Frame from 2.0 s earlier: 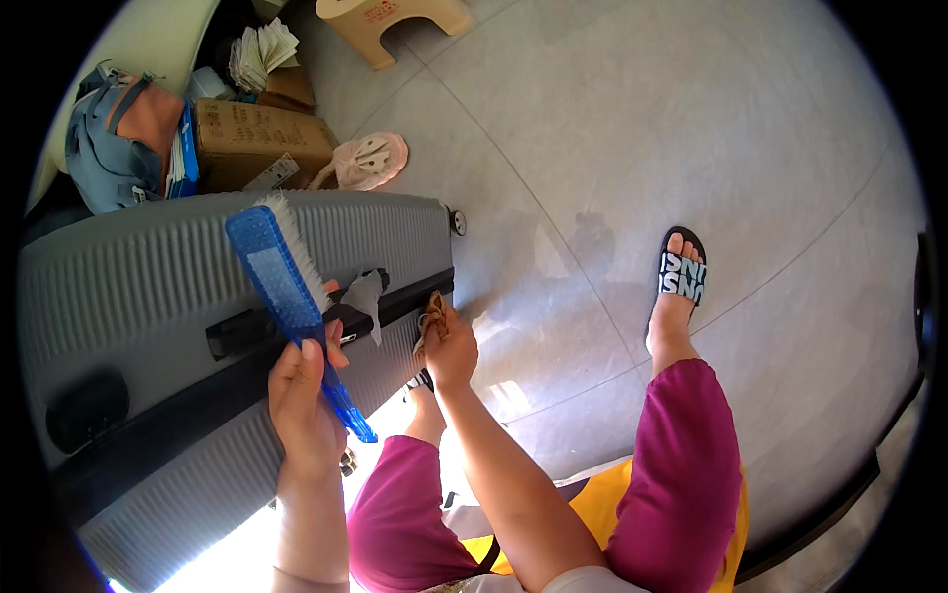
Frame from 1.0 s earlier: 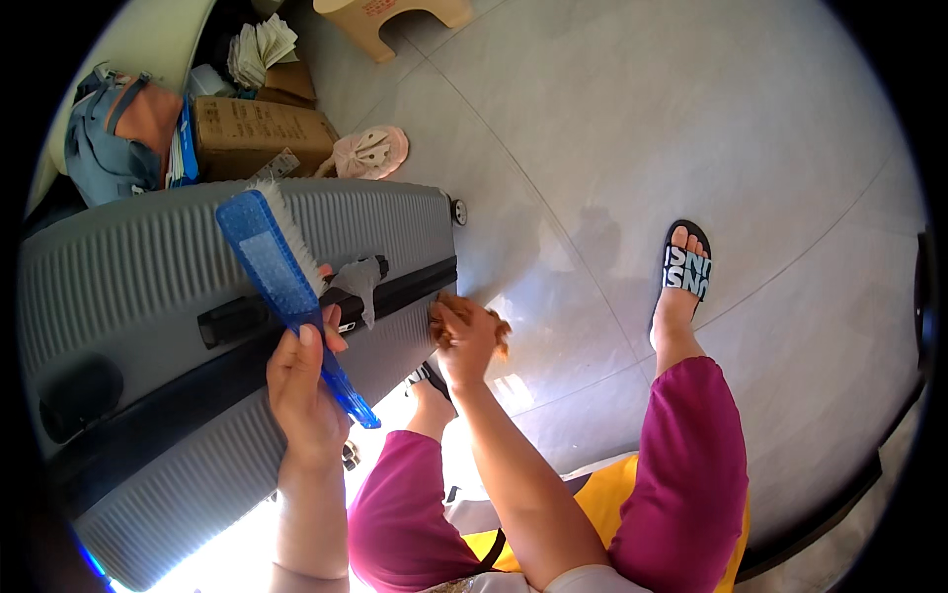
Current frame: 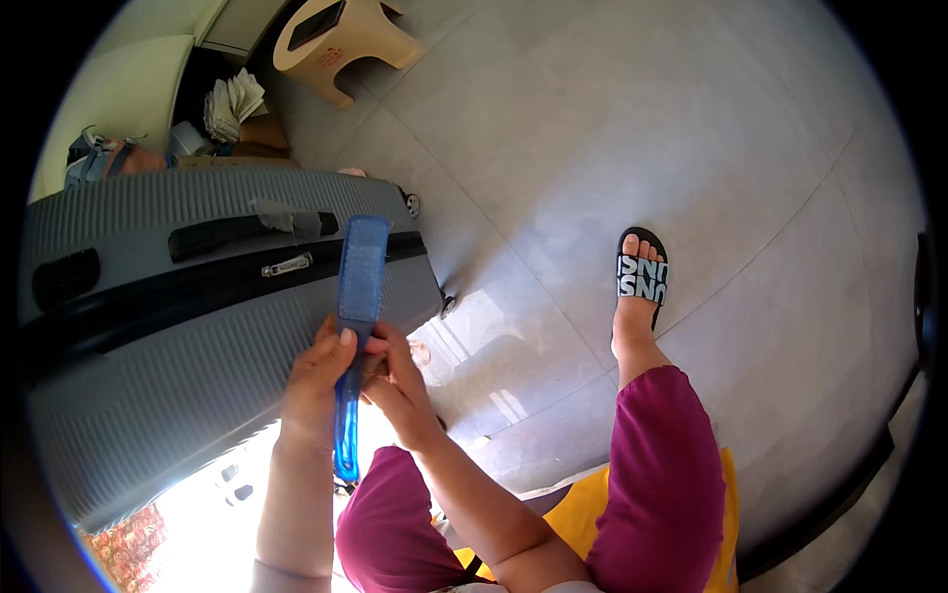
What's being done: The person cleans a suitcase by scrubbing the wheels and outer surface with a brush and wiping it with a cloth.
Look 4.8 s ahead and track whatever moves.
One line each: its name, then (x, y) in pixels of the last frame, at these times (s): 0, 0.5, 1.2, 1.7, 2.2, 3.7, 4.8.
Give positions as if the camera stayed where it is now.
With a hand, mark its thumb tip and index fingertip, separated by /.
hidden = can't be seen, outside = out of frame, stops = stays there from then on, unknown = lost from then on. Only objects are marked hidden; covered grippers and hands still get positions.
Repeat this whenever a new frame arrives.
gray hard-shell suitcase: (207, 304) (202, 307) (194, 306) (179, 295) (186, 306) (204, 342) (206, 339)
blue scrub brush with white bristles: (357, 319) (338, 269) (473, 300) (437, 326) (429, 315) (416, 320) (417, 326)
brown cleaning cloth: (370, 363) (352, 320) (317, 341) (306, 308) (307, 344) (317, 386) (315, 384)
left hand: (352, 337)/(380, 349) (352, 300)/(350, 300) (304, 302)/(255, 250) (266, 254)/(244, 216) (265, 313)/(247, 254) (273, 368)/(253, 308) (267, 369)/(251, 308)
right hand: (365, 371)/(366, 326) (350, 411)/(376, 315) (476, 334)/(484, 317) (447, 349)/(447, 327) (444, 338)/(443, 318) (431, 366)/(434, 342) (428, 372)/(433, 348)

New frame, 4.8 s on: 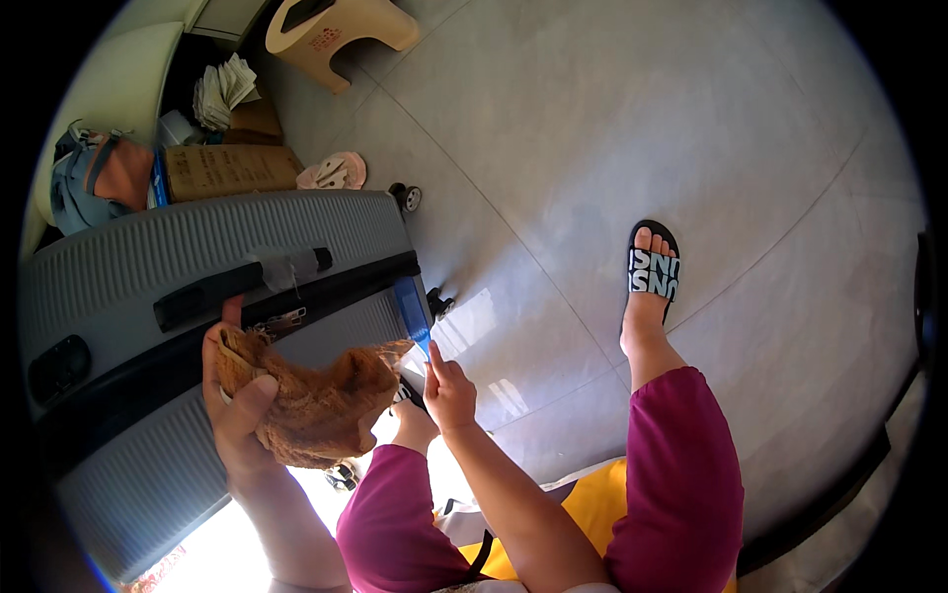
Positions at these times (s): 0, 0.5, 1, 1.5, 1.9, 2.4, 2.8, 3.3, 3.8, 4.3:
gray hard-shell suitcase: (193, 353) (190, 350) (192, 354) (197, 367) (209, 363) (202, 332) (204, 339) (194, 356) (190, 378) (194, 374)
blue scrub brush with white bristles: (418, 323) (423, 334) (401, 327) (417, 340) (452, 278) (248, 396) (241, 411) (196, 409) (222, 436) (220, 419)
brown cleaning cloth: (314, 397) (307, 397) (308, 402) (310, 414) (341, 398) (325, 390) (352, 396) (395, 312) (427, 306) (427, 353)
left hand: (261, 384)/(240, 314) (258, 382)/(241, 316) (254, 388)/(238, 323) (263, 402)/(244, 344) (328, 395)/(289, 351) (286, 396)/(293, 387) (284, 421)/(292, 393) (206, 392)/(232, 382) (238, 418)/(268, 437) (239, 406)/(266, 416)
right hand: (430, 371)/(435, 347) (434, 374)/(440, 351) (418, 378)/(420, 354) (423, 386)/(427, 361) (443, 334)/(455, 308) (361, 403)/(341, 357) (365, 408)/(349, 362) (383, 328)/(399, 298) (426, 295)/(429, 295) (424, 334)/(428, 331)

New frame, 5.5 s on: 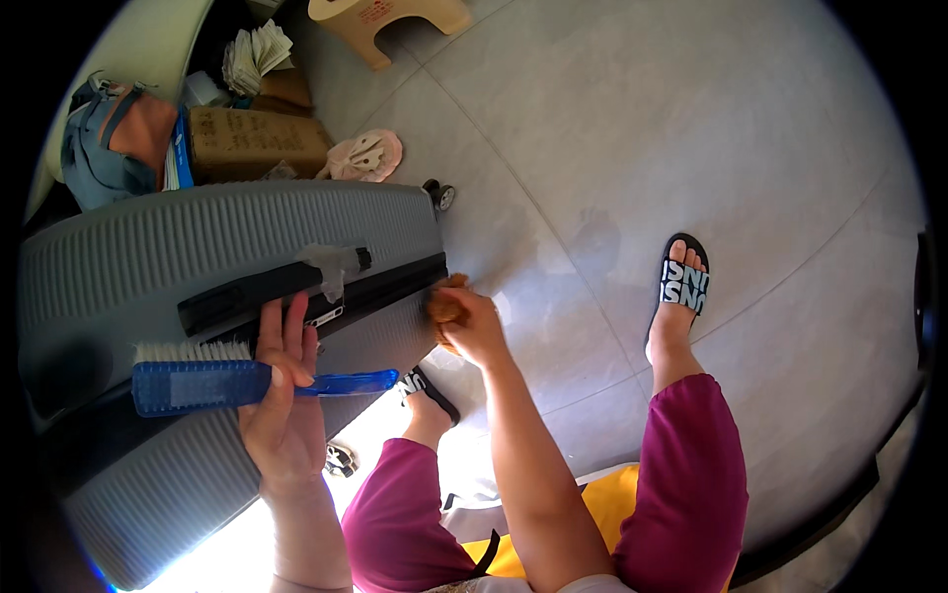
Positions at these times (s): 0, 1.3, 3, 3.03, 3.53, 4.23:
gray hard-shell suitcase: (230, 334) (235, 330) (241, 342) (241, 342) (187, 378) hidden
blue scrub brush with white bristles: (252, 382) (262, 384) (271, 394) (270, 395) (281, 417) outside
brown cleaning cloth: (446, 308) (456, 315) (461, 373) (465, 356) (452, 351) (481, 396)
left hand: (272, 365)/(303, 383) (284, 372)/(311, 388) (288, 382)/(313, 400) (288, 384)/(313, 402) (321, 412)/(335, 423) outside
right hand: (447, 325)/(439, 296) (443, 338)/(433, 319) (458, 349)/(459, 347) (465, 336)/(464, 336) (452, 338)/(449, 332) (489, 386)/(492, 345)

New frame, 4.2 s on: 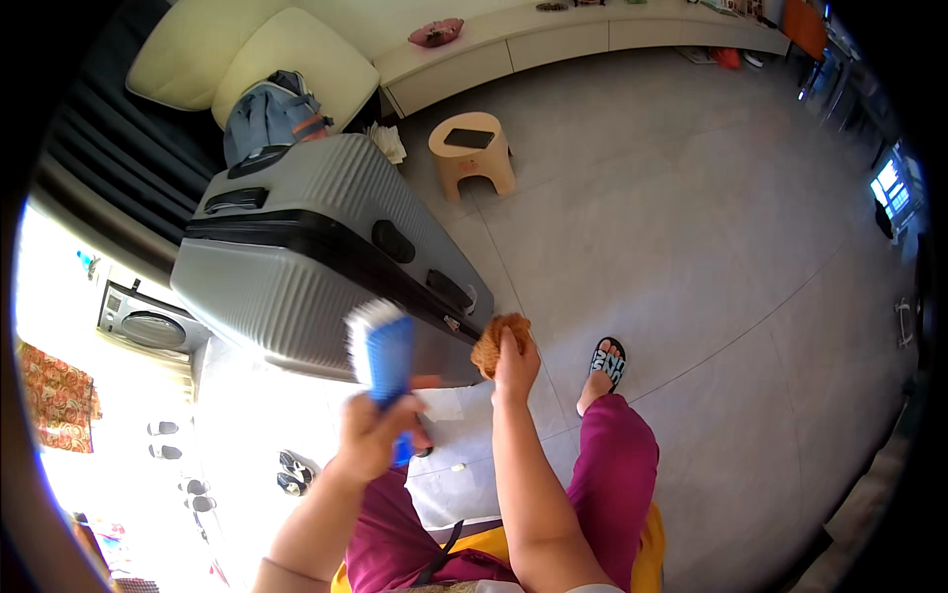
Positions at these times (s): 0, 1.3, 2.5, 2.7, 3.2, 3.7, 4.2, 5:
gray hard-shell suitcase: (333, 252) (324, 279) (369, 267) (381, 284) (421, 240) (466, 240) (458, 240) (480, 215)
blue scrub brush with white bristles: (388, 371) (266, 330) (239, 401) (203, 325) (253, 318) (272, 335) (260, 331) (290, 480)
brown cleaning cloth: (499, 342) (436, 280) (444, 433) (453, 361) (355, 354) (592, 322) (553, 349) (386, 473)
left hand: (411, 401)/(422, 396) (278, 354)/(273, 342) (262, 407)/(272, 363) (210, 335)/(200, 313) (263, 344)/(245, 310) (283, 352)/(252, 313) (276, 346)/(254, 313) (289, 495)/(298, 422)
right hand: (508, 329)/(507, 326) (444, 277)/(457, 252) (429, 423)/(453, 373) (451, 363)/(449, 305) (347, 379)/(318, 345) (665, 265)/(686, 227) (557, 321)/(602, 298) (378, 472)/(373, 429)

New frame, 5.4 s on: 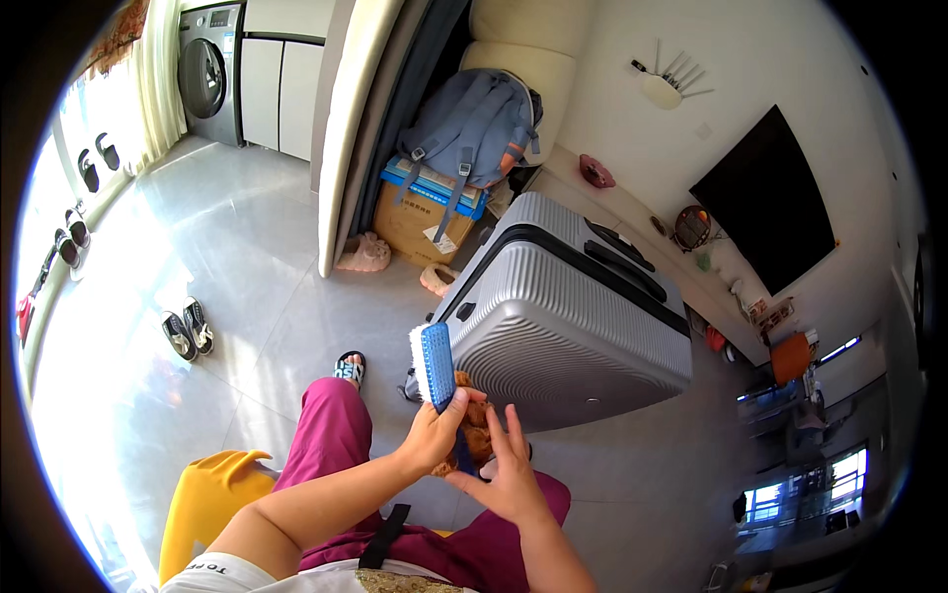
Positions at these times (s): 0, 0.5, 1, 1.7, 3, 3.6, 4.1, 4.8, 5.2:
gray hard-shell suitcase: (555, 319) (555, 319) (553, 321) (532, 323) (544, 354) (543, 352) (559, 330) (586, 332) (574, 334)
blue scrub brush with white bristles: (440, 388) (653, 304) (621, 251) (568, 223) (602, 196) (606, 199) (643, 235) (702, 259) (663, 269)
brown cleaning cloth: (471, 425) (466, 367) (480, 336) (459, 316) (495, 327) (464, 357) (453, 411) (477, 422) (457, 430)
left hand: (463, 392)/(479, 397) (501, 348)/(444, 301) (494, 325)/(479, 308) (462, 303)/(456, 296) (523, 314)/(513, 302) (468, 339)/(461, 341) (473, 394)/(461, 390) (495, 405)/(485, 401) (483, 411)/(474, 406)
right hand: (455, 468)/(487, 412) (612, 378)/(613, 369) (607, 333)/(607, 325) (576, 306)/(575, 297) (598, 276)/(599, 267) (606, 272)/(605, 263) (634, 291)/(644, 293) (679, 301)/(687, 300) (662, 302)/(670, 314)

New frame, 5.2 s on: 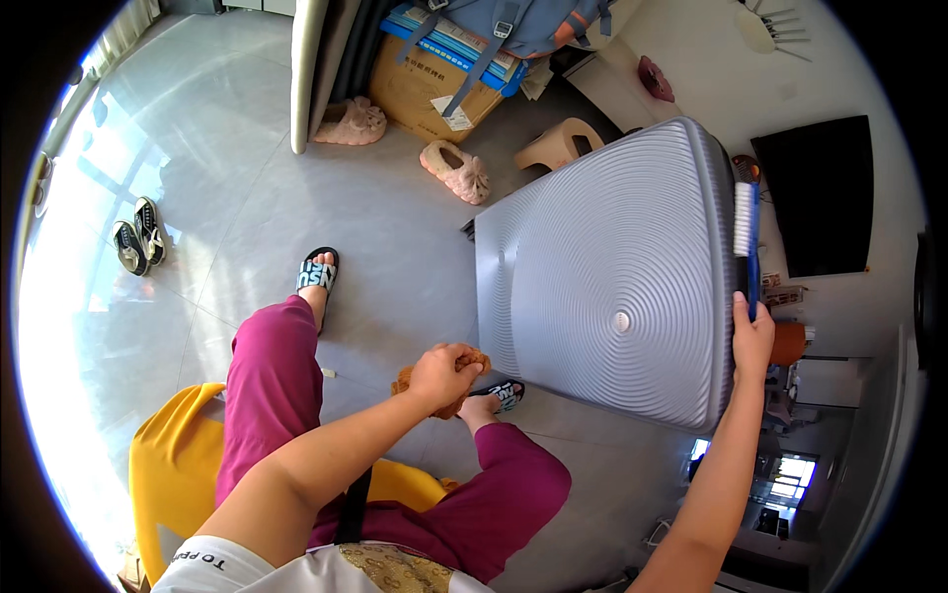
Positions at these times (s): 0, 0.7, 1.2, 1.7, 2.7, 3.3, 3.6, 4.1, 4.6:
gray hard-shell suitcase: (607, 274) (590, 278) (582, 296) (583, 319) (589, 409) (589, 409) (582, 405) (539, 359) (508, 374)
blue scrub brush with white bristles: (749, 249) (736, 251) (736, 328) (745, 352) (447, 479) (488, 391) (525, 386) (545, 302) (522, 346)
brown cleaning cloth: (441, 385) (492, 359) (519, 357) (513, 281) (521, 528) (760, 429) (707, 385) (713, 331) (702, 353)
left hand: (479, 366)/(468, 353) (516, 352)/(503, 334) (571, 368)/(570, 351) (605, 266)/(603, 259) (498, 513)/(518, 516) (490, 407)/(522, 417) (519, 382)/(543, 416) (550, 301)/(520, 249) (536, 328)/(523, 273)
right hand: (738, 292)/(737, 305) (728, 297)/(736, 311) (721, 362)/(734, 348) (715, 367)/(725, 345) (638, 576)/(603, 464) (808, 449)/(836, 386) (700, 402)/(724, 332) (702, 340)/(723, 301) (678, 370)/(713, 327)

